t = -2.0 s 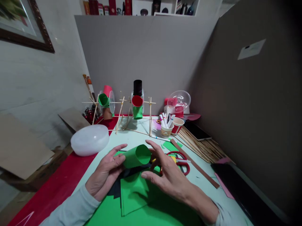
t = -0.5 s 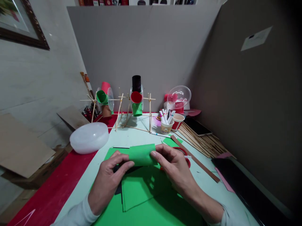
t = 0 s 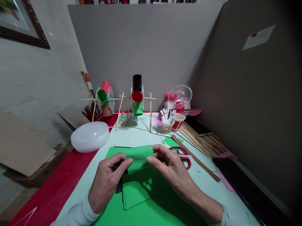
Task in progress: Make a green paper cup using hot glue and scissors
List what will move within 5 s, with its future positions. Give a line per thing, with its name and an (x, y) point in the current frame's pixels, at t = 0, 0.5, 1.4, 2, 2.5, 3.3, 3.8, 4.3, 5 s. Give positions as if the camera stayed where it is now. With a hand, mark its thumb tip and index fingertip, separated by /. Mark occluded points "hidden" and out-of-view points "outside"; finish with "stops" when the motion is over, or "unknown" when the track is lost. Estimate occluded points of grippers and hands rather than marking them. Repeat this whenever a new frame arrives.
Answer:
left hand: (133, 160)/(128, 167) (138, 163)/(133, 169) (140, 163)/(132, 142) (139, 163)/(136, 148) (140, 165)/(140, 146) (138, 164)/(139, 153) (138, 165)/(137, 147) (137, 163)/(135, 145) (141, 166)/(138, 152)
right hand: (147, 156)/(148, 155) (151, 149)/(150, 145) (145, 163)/(142, 149) (142, 168)/(140, 147) (145, 164)/(141, 148) (143, 164)/(143, 143) (143, 163)/(145, 139) (144, 163)/(147, 138) (144, 162)/(143, 153)

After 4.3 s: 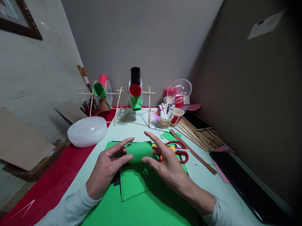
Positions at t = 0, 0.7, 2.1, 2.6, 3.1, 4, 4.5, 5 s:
green paper tube: (140, 152) (140, 152) (141, 152) (141, 156) (142, 163) (134, 160) (124, 148) (126, 151)
medium green paper sheet: (141, 180) (141, 180) (141, 180) (141, 180) (141, 180) (145, 183) (140, 157) (144, 159)
left hand: (135, 156)/(133, 139) (138, 160)/(136, 146) (136, 155)/(134, 141) (133, 152)/(133, 137) (129, 146)/(129, 140) (137, 168)/(136, 168) (129, 152)/(128, 152) (131, 156)/(129, 156)
right hand: (142, 157)/(145, 132) (142, 156)/(141, 147) (156, 146)/(158, 126) (138, 181)/(147, 128) (135, 173)/(142, 135) (148, 180)/(145, 153) (138, 172)/(141, 170) (178, 134)/(178, 131)

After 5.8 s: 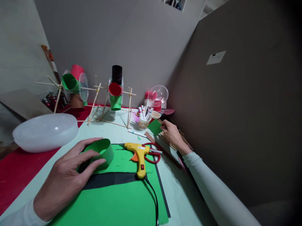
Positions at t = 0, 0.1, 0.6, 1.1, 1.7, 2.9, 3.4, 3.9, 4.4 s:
green paper tube: (99, 155) (98, 155) (95, 155) (83, 160) (93, 195) (98, 212) (97, 210) (102, 210) (104, 215)
small green paper square: (155, 127) (159, 124) (154, 140) (103, 196) (107, 219) (112, 223) stops
left hand: (104, 160)/(102, 159) (104, 160)/(102, 159) (102, 157)/(97, 157) (84, 163)/(77, 165) (92, 203)/(84, 209) outside outside/(99, 224) outside/(109, 210) outside/(93, 183)
right hand: (158, 127)/(159, 124) (162, 124)/(163, 121) (160, 132)/(160, 136) (116, 177)/(118, 183) (121, 182)/(120, 190) (144, 160)/(144, 157) (138, 174)/(136, 167) (139, 174)/(136, 163) (139, 186)/(135, 167)

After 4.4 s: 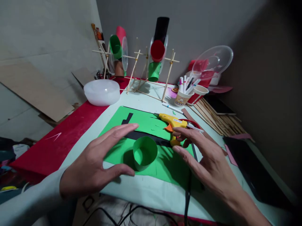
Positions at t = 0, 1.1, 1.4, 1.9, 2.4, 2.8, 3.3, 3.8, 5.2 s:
green paper tube: (145, 154) (139, 153) (139, 152) (140, 149) (140, 150) (140, 149) (139, 150) (140, 150) (135, 150)
small green paper square: (149, 168) (149, 168) (149, 168) (144, 164) (141, 166) stops
yellow hot glue gun: (175, 123) (175, 123) (175, 123) (175, 123) (175, 123) (175, 123) (175, 124) (178, 123) (214, 120)
left hand: (136, 169)/(136, 128) (129, 166)/(131, 140) (132, 160)/(140, 156) (136, 161)/(134, 163) (140, 158)/(139, 160) (139, 160)/(138, 162) (138, 159)/(136, 164) (138, 159)/(133, 167) (138, 164)/(135, 164)
right hand: (176, 148)/(173, 130) (139, 169)/(143, 135) (144, 173)/(155, 133) (160, 167)/(160, 139) (152, 171)/(150, 140) (174, 164)/(169, 139) (173, 143)/(168, 139) (186, 131)/(179, 139) (205, 137)/(204, 144)

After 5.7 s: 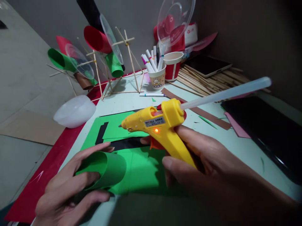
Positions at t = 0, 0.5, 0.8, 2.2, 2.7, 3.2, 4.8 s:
yellow hot glue gun: (160, 126) (152, 142) (146, 151) (144, 149) (143, 150) (142, 151) (142, 153)
left hand: (104, 188)/(106, 176) (104, 188)/(103, 181) (102, 184)/(104, 179) unknown

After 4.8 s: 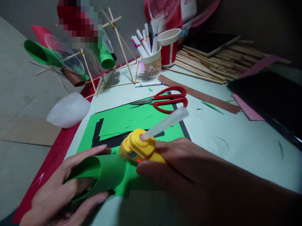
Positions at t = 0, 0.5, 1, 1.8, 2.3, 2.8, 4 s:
yellow hot glue gun: (138, 148) (140, 149) (141, 153) (146, 162) (145, 170) (144, 181) (143, 217)
left hand: (95, 189)/(97, 184) (96, 187)/(94, 188) (100, 182)/(102, 186) (104, 187)/(99, 191) (104, 191)/(92, 199) (104, 190)/(92, 200) (105, 192)/(90, 201)
right hand: (135, 165)/(145, 186) (139, 163)/(138, 183) (139, 165)/(145, 189) (145, 174)/(163, 207) (150, 185)/outside (143, 194)/outside outside

